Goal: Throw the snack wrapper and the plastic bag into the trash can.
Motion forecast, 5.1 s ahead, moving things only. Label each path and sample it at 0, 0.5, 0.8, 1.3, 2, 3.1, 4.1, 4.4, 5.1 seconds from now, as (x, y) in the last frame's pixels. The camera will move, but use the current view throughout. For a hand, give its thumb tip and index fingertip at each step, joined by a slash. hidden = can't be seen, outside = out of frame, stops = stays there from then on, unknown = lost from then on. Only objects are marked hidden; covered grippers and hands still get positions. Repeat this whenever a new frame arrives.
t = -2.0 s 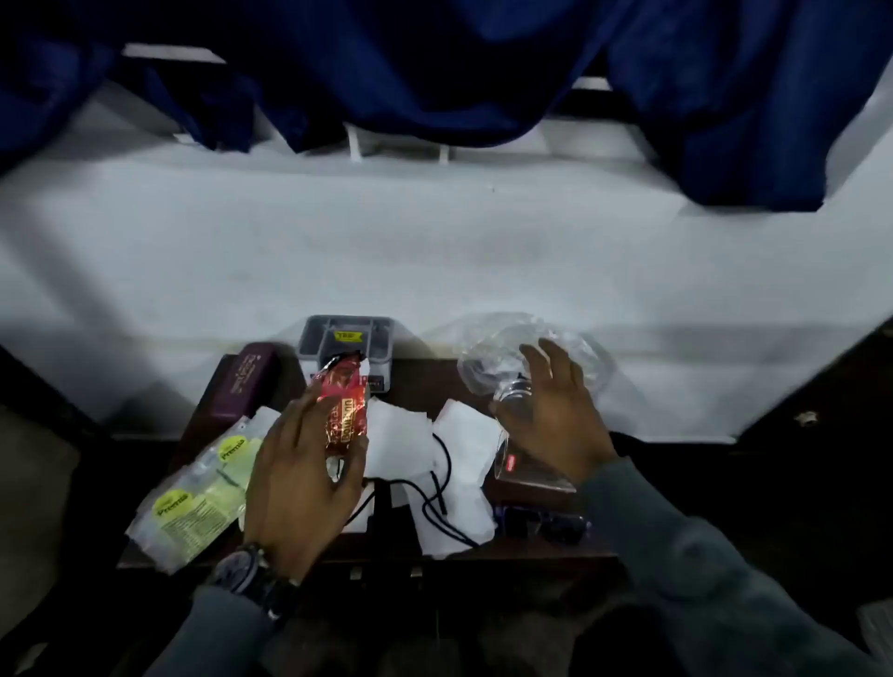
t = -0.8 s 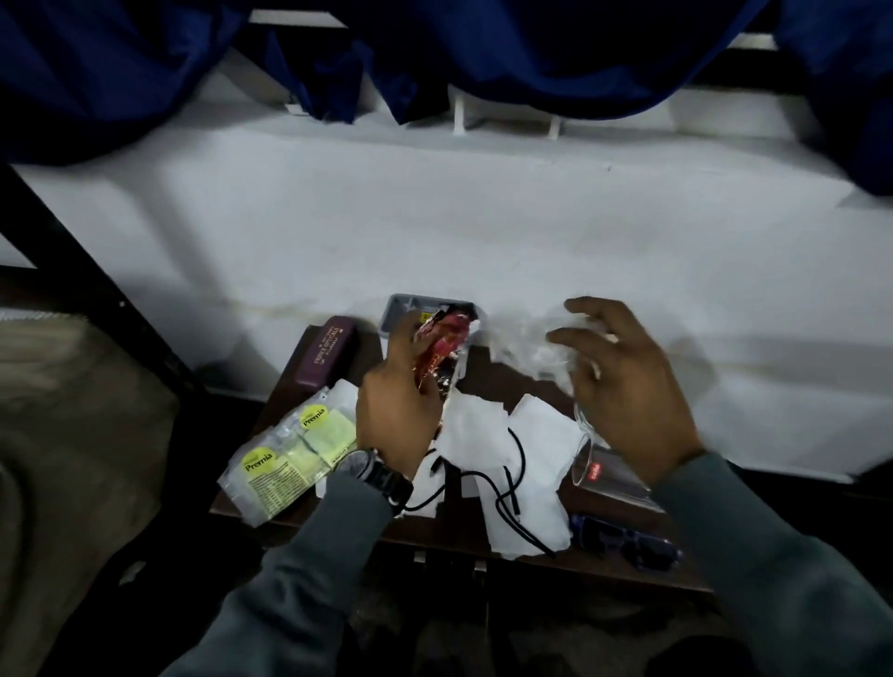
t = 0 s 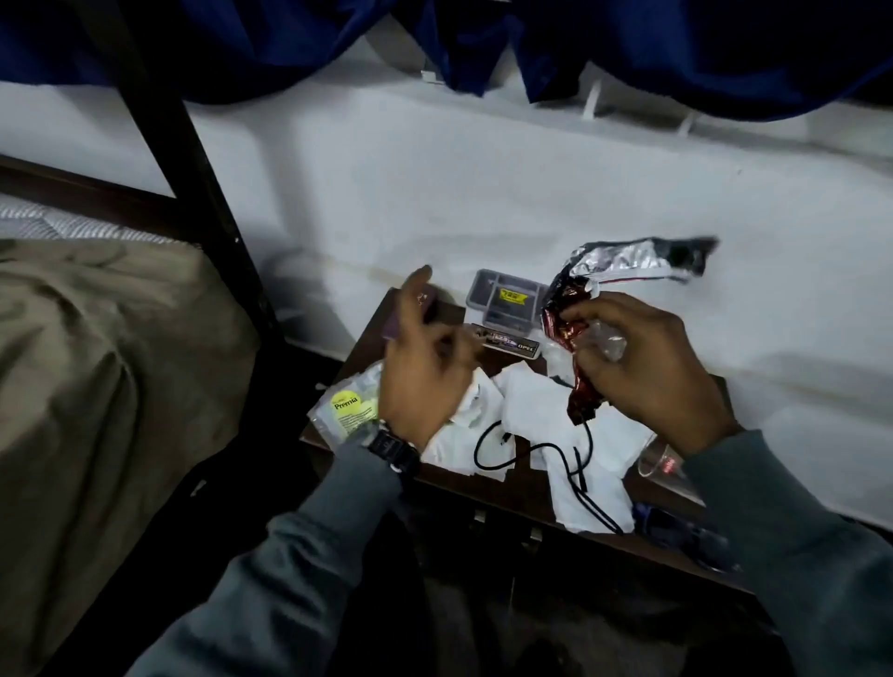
red foil snack wrapper: (569, 307) (559, 316) (557, 307) (503, 297) (426, 256) (575, 290) outside (850, 499) (709, 493)
clear crumpled plastic bag: (593, 345) (586, 353) (581, 351) (526, 324) (454, 289) hidden hidden hidden hidden
plastic packet with yellow label: (352, 405) (397, 402) (400, 364) (481, 296) (410, 242) (549, 284) outside (794, 551) (757, 534)
small white and green wrapper: (460, 408) (460, 408) (460, 408) (460, 408) (460, 408) (610, 315) outside hidden hidden
left hand: (466, 331)/(427, 271) (404, 433)/(357, 357) (405, 354)/(392, 347) (530, 339)/(460, 291) (420, 297)/(370, 216) (570, 349)/(519, 254) (887, 512)/(877, 427) (830, 530)/(810, 453) (800, 538)/(783, 468)
right hand: (588, 344)/(564, 315) (578, 352)/(555, 326) (572, 348)/(550, 316) (520, 381)/(539, 271) (505, 345)/(501, 298) (570, 325)/(554, 330) outside (837, 565)/(838, 560) (712, 544)/(737, 531)

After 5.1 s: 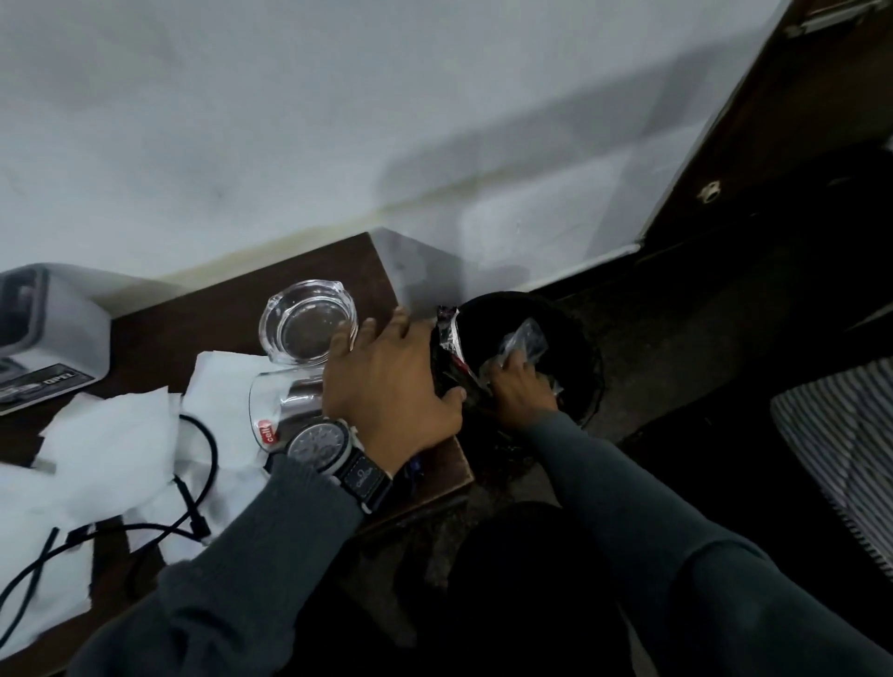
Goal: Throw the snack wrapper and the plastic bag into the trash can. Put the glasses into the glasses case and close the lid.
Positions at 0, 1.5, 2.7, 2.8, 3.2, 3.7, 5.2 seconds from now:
blue-framed dark glasses: (407, 472) (344, 487) (380, 464) (379, 468) (166, 428) outside outside
left hand: (468, 388)/(432, 313) (139, 455)/(129, 407) outside outside outside outside outside
right hand: (475, 399)/(496, 364) (344, 528)/(329, 486) (402, 522)/(336, 475) (396, 524)/(340, 474) (109, 498)/(62, 459) outside outside

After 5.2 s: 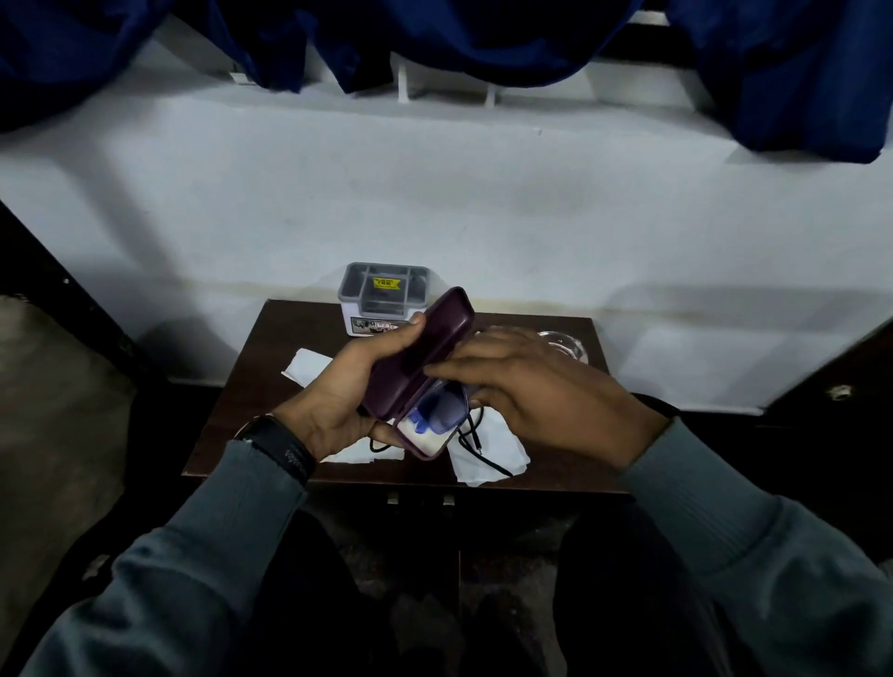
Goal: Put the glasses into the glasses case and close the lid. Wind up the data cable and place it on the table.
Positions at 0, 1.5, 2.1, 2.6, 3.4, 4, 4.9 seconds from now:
maroon glasses case: (423, 374) (436, 379) (454, 384) (470, 371) (453, 355) (306, 301) (313, 306)
left hand: (427, 320)/(455, 354) (440, 335)/(459, 361) (457, 343)/(454, 355) (457, 372)/(432, 352) (444, 389)/(382, 307) (290, 337)/(299, 269) (304, 334)/(305, 270)
right hand: (470, 393)/(426, 366) (480, 385)/(444, 359) (492, 332)/(479, 343) (495, 332)/(488, 347) (500, 338)/(494, 353) (445, 348)/(448, 337) (485, 384)/(479, 366)

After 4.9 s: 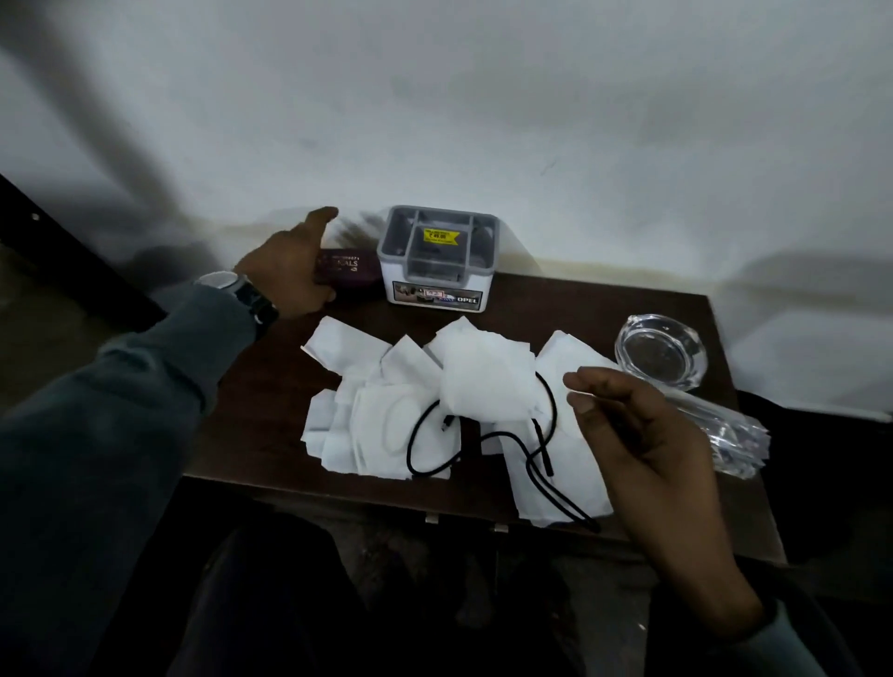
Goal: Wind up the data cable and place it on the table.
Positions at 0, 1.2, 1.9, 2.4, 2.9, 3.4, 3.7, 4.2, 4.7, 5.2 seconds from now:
black data cable: (513, 440) (507, 371) (546, 203) (563, 95) outside outside outside outside (253, 88) (262, 31)
left hand: (330, 299)/(332, 213) (473, 427)/(484, 370) (440, 279)/(439, 172) (388, 182)/(387, 138) (380, 226)/(401, 189) unknown
right hand: (579, 408)/(573, 382) (564, 427)/(557, 429) (685, 252)/(651, 252) (721, 138)/(694, 150) unknown

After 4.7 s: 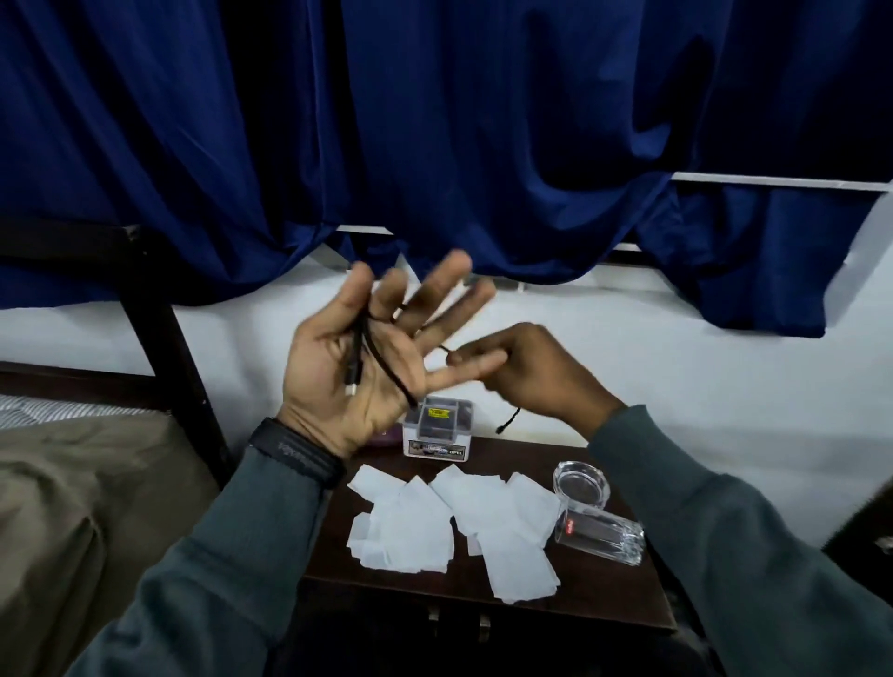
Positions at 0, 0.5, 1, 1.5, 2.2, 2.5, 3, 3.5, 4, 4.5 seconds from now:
black data cable: (391, 366) (396, 351) (431, 336) (373, 354) (423, 368) (419, 385) (398, 352) (440, 395) (472, 453) (464, 433)
left hand: (397, 272)/(453, 289) (401, 287)/(445, 294) (440, 293)/(471, 405) (388, 273)/(410, 228) (451, 306)/(487, 424) (440, 364)/(518, 363) (438, 325)/(472, 271) (482, 329)/(482, 458) (508, 391)/(470, 481) (466, 350)/(429, 427)
right hand: (454, 360)/(449, 366) (426, 353)/(445, 382) (464, 303)/(461, 319) (417, 390)/(419, 417) (453, 338)/(468, 337) (481, 313)/(485, 322) (451, 402)/(449, 427) (465, 391)/(481, 376) (477, 395)/(433, 368) (468, 416)/(482, 345)

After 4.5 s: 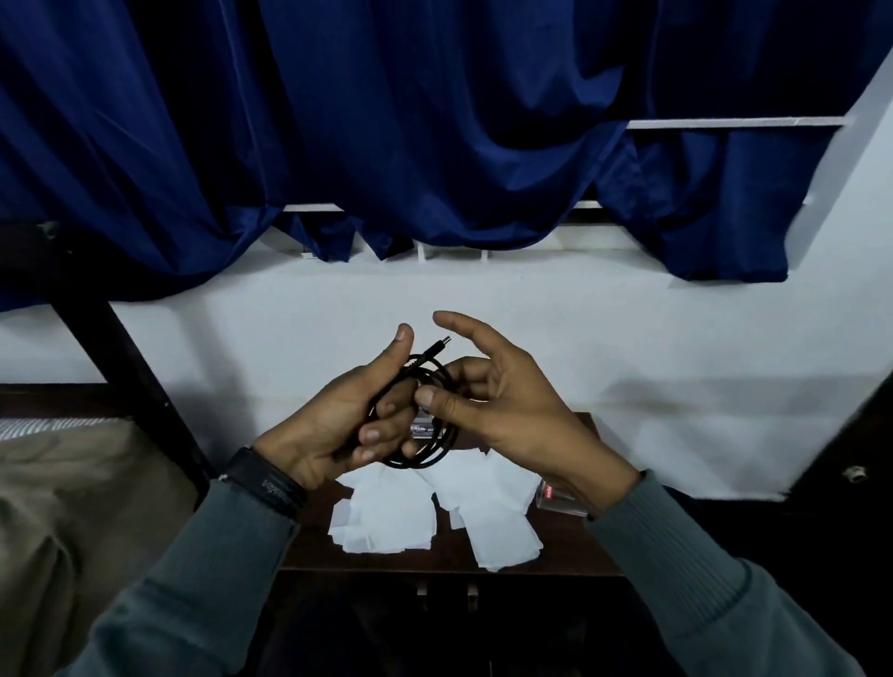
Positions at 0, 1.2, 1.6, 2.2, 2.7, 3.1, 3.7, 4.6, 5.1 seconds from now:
black data cable: (416, 412) (449, 435) (449, 421) (452, 433) (466, 426) (468, 424) (467, 418) (479, 418) (496, 425)
left hand: (411, 325)/(378, 409) (460, 363)/(471, 421) (434, 364)/(429, 356) (434, 361)/(458, 383) (426, 366)/(387, 336) (468, 381)/(401, 311) (437, 352)/(399, 320) (438, 351)/(411, 320) (443, 371)/(451, 367)
right hand: (418, 393)/(430, 317) (484, 430)/(452, 345) (481, 411)/(469, 315) (489, 429)/(457, 335) (480, 410)/(491, 319) (498, 409)/(460, 384) (476, 457)/(465, 426) (485, 384)/(481, 350) (506, 384)/(484, 386)

